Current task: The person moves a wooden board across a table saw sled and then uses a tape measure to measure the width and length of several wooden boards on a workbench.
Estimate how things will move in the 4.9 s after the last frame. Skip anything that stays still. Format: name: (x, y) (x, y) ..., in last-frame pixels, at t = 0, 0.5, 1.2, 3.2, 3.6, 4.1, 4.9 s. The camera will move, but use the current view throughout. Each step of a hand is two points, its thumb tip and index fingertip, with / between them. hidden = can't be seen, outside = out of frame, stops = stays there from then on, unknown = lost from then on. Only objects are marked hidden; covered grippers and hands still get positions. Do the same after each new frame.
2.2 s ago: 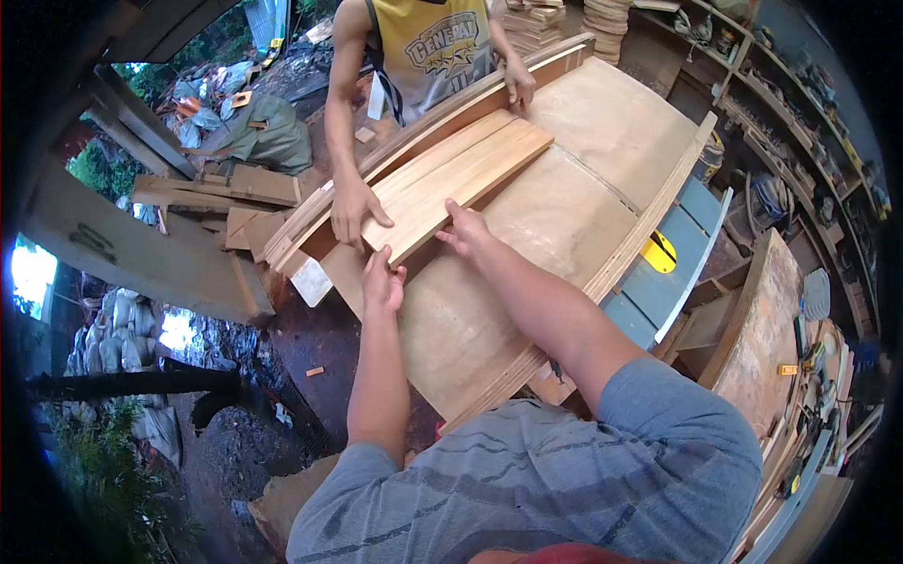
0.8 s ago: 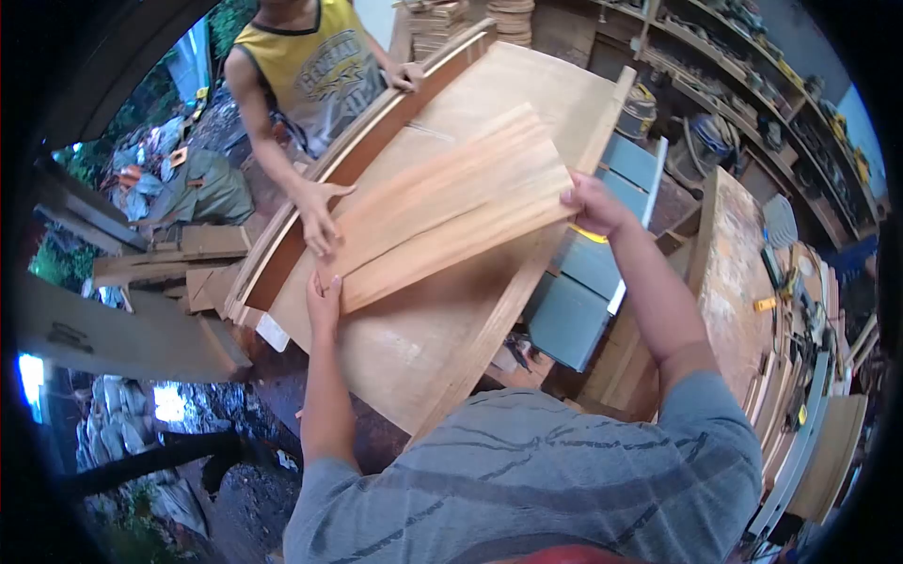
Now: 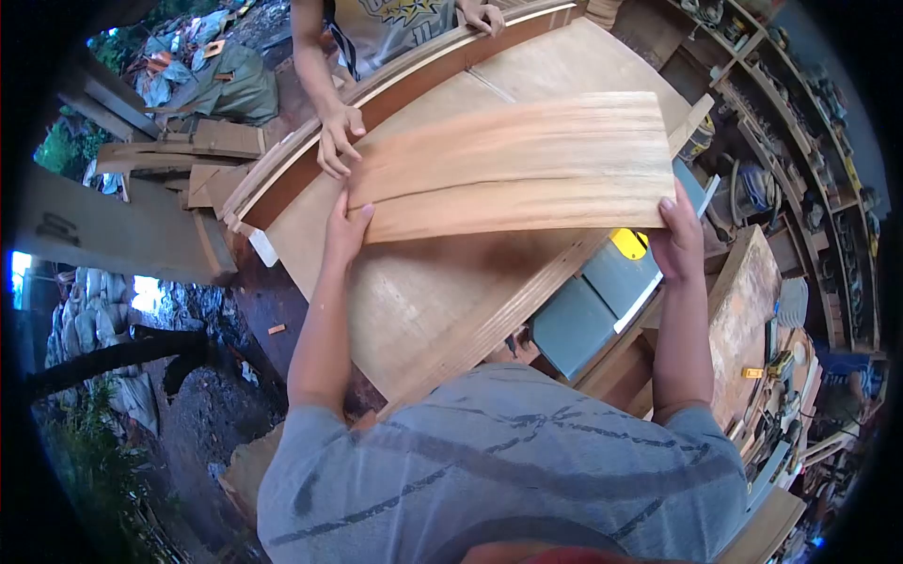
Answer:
wide pale wooden board: (508, 166) (430, 182) (394, 194) (664, 474) (674, 471) stops
left hand: (371, 205)/(349, 187) (326, 259)/(316, 253) (308, 285)/(303, 285) (714, 342)/(720, 303) (584, 88)/(550, 58) (325, 348)/(330, 328) (243, 297)/(244, 281)
right hand: (667, 197)/(653, 166) (568, 126)/(555, 125) (514, 125)/(507, 122) (604, 528)/(599, 517) (583, 511)/(568, 509) (466, 128)/(482, 76) (367, 311)/(401, 257)

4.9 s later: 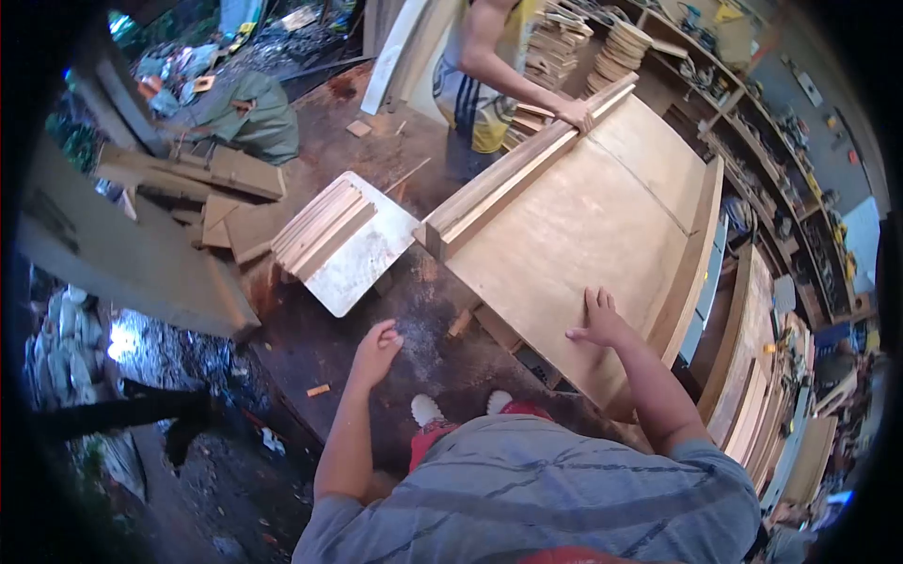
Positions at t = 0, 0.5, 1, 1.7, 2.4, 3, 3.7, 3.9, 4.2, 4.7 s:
yellow and black tape measure: (793, 425) (793, 425) (793, 425) (793, 425) (793, 425) (793, 425) (786, 423) (798, 426) (814, 435) (660, 426)
left hand: (400, 342)/(392, 323) (447, 243)/(439, 211) (452, 223)/(482, 195) (480, 211)/(504, 184) (509, 190)/(485, 167) (502, 232)/(468, 202) (569, 360)/(552, 344) (537, 377)/(512, 364) (527, 376)/(503, 360) (572, 414)/(578, 395)
right hand: (569, 338)/(591, 287) (562, 333)/(592, 284) (561, 327)/(590, 287) (604, 356)/(613, 355) (645, 424)/(641, 423) (789, 434)/(791, 432) (784, 431)/(793, 419) (792, 432)/(802, 424) (820, 433)/(820, 429) (665, 448)/(659, 408)

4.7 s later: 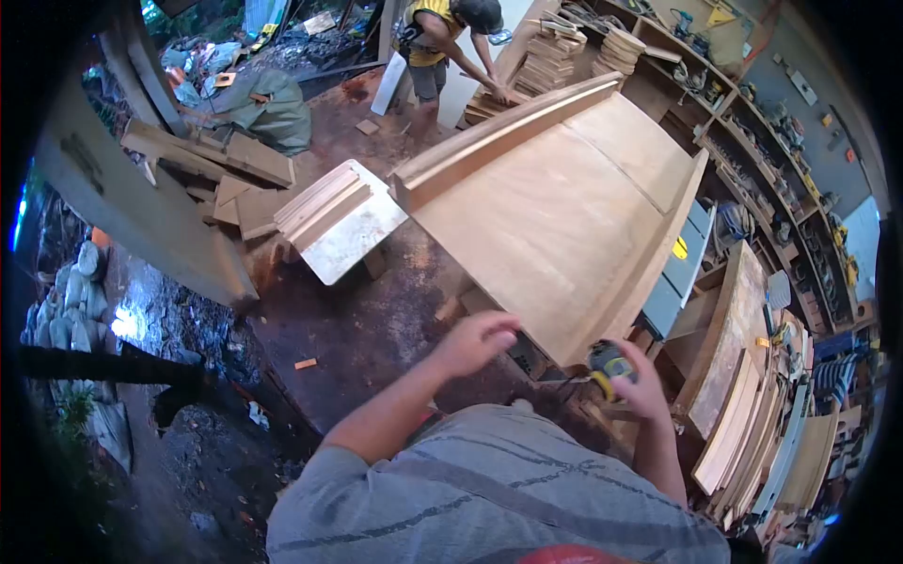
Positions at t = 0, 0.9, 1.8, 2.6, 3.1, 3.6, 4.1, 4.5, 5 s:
yellow and black tape measure: (611, 367) (494, 212) (492, 212) (492, 212) (491, 217) (509, 264) (643, 472) (662, 528) (706, 511)
left hand: (509, 339)/(517, 322) (378, 174)/(383, 164) (446, 85)/(446, 80) (382, 147)/(388, 146) (384, 100)/(393, 98) (473, 230)/(495, 222) (690, 396)/(694, 376) (703, 461)/(681, 461) (699, 433)/(690, 433)
right hand: (612, 383)/(608, 344) (484, 224)/(503, 198) (485, 220)/(508, 204) (485, 220)/(507, 203) (476, 222)/(505, 210) (483, 267)/(521, 253) (625, 467)/(654, 453) (657, 526)/(665, 526) (707, 510)/(709, 496)

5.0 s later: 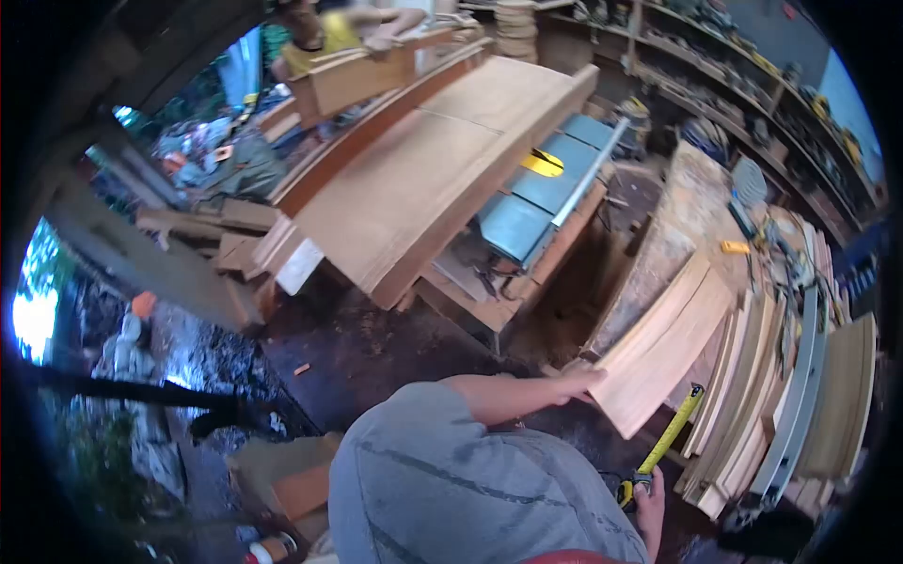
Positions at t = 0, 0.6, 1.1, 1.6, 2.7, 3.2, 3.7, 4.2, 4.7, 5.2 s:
wide pale wooden board: (666, 343) (636, 315) (635, 317) (630, 328) stops
yellow and black tape measure: (635, 488) (628, 436) (621, 428) (629, 402) (640, 453) (635, 400) stops
left hand: (607, 372)/(606, 375) (566, 321)/(562, 321) (585, 336)/(588, 318) (564, 349)/(568, 330) (584, 364)/(577, 362) (570, 356)/(569, 334) (571, 347)/(569, 336) (572, 348)/(569, 337) (578, 353)/(571, 337) (585, 362)/(578, 316)
right hand: (636, 486)/(648, 465) (617, 431)/(631, 411) (608, 429)/(626, 414) (618, 410)/(629, 386) (635, 445)/(644, 435) (627, 406)/(635, 389) stops

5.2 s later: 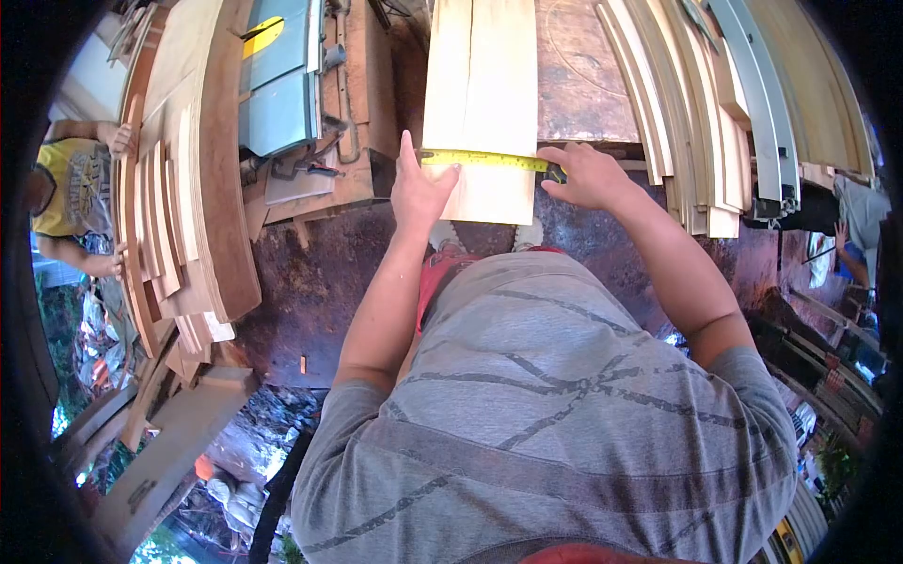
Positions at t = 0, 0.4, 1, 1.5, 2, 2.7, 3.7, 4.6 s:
left hand: (455, 170)/(403, 133) (460, 168)/(408, 127) (469, 166)/(422, 119) unknown

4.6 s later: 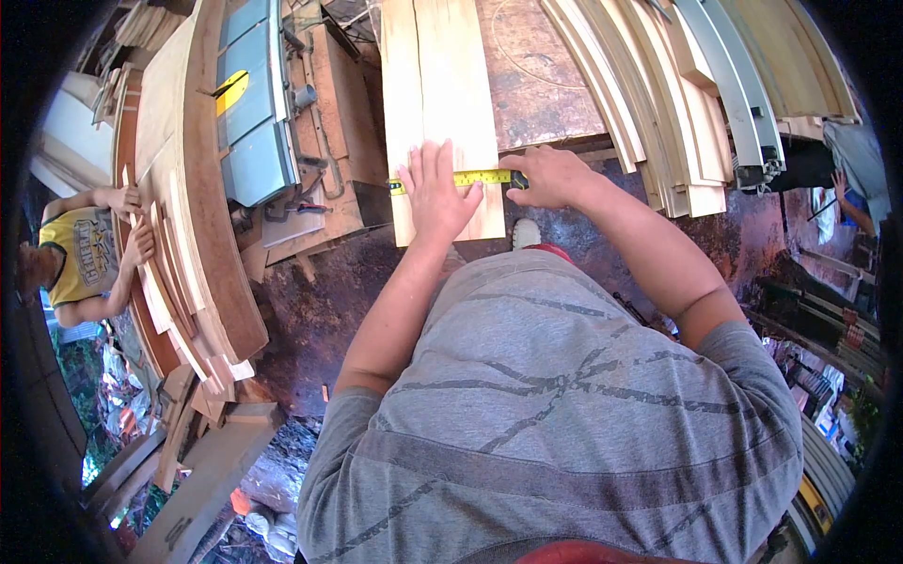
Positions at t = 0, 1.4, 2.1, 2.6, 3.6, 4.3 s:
wide pale wooden board: (440, 110) (440, 110) (440, 110) (454, 108) (485, 43) (485, 43)
yellow and black tape measure: (518, 179) (516, 180) (513, 179) (550, 173) (415, 203) (316, 247)
left hand: (474, 186)/(446, 141) (479, 185)/(444, 139) (439, 206)/(403, 171) (434, 219)/(411, 195) (194, 313)/(196, 304) (153, 313)/(154, 316)
right hand: (516, 196)/(507, 166) (514, 196)/(507, 167) (511, 199)/(501, 167) (540, 186)/(535, 156) (399, 201)/(397, 183) (302, 247)/(309, 219)

